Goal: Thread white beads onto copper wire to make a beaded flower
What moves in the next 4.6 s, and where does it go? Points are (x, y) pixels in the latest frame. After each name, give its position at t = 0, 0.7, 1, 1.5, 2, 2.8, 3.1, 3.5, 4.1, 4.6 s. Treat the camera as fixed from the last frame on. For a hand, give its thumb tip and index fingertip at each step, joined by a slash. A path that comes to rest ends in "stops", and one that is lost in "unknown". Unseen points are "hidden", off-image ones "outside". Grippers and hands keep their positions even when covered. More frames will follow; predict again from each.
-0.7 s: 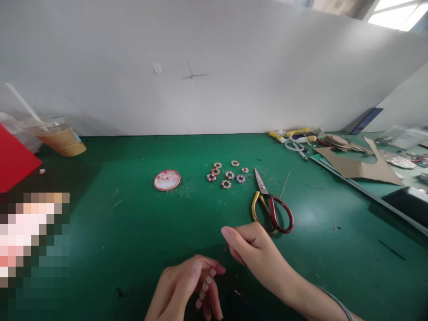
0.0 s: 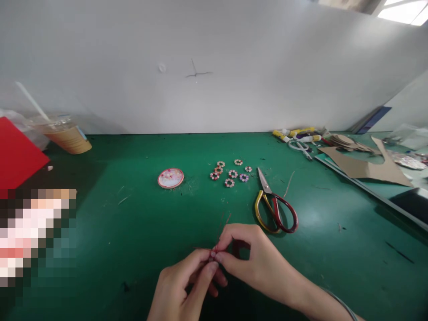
copper wire strung with white beads: (213, 256) (213, 254) (213, 256) (212, 256) (213, 254) (217, 247) (216, 248) (215, 247) (215, 248) (213, 260)
left hand: (216, 264)/(225, 270) (217, 261)/(226, 261) (216, 264)/(225, 273) (215, 262)/(225, 281) (217, 261)/(225, 272) (220, 260)/(227, 261) (216, 258)/(219, 282) (215, 256)/(221, 274) (216, 254)/(221, 279) (222, 264)/(219, 294)

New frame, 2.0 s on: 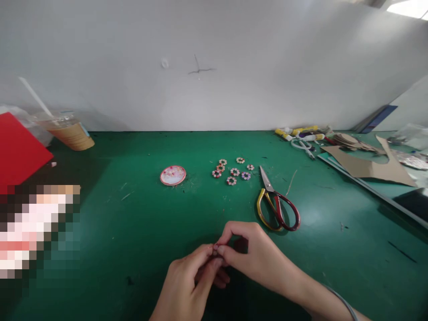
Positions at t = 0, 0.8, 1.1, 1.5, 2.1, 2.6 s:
left hand: (220, 256)/(227, 267) (223, 255)/(229, 257) (218, 254)/(221, 277) (217, 251)/(223, 270) (218, 249)/(223, 274) (224, 260)/(221, 288)

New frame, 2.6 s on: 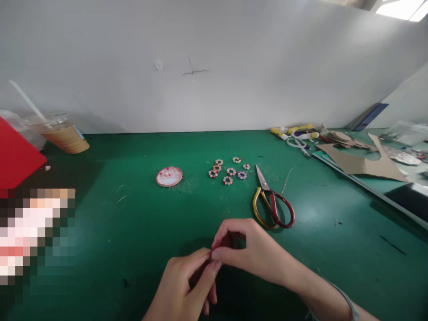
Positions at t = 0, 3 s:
right hand: (212, 254)/(216, 255) (219, 226)/(241, 258)

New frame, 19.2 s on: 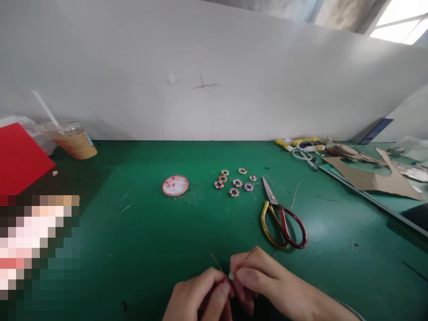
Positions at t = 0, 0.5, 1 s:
right hand: (231, 272)/(244, 300) (225, 291)/(240, 285) (226, 284)/(237, 288)

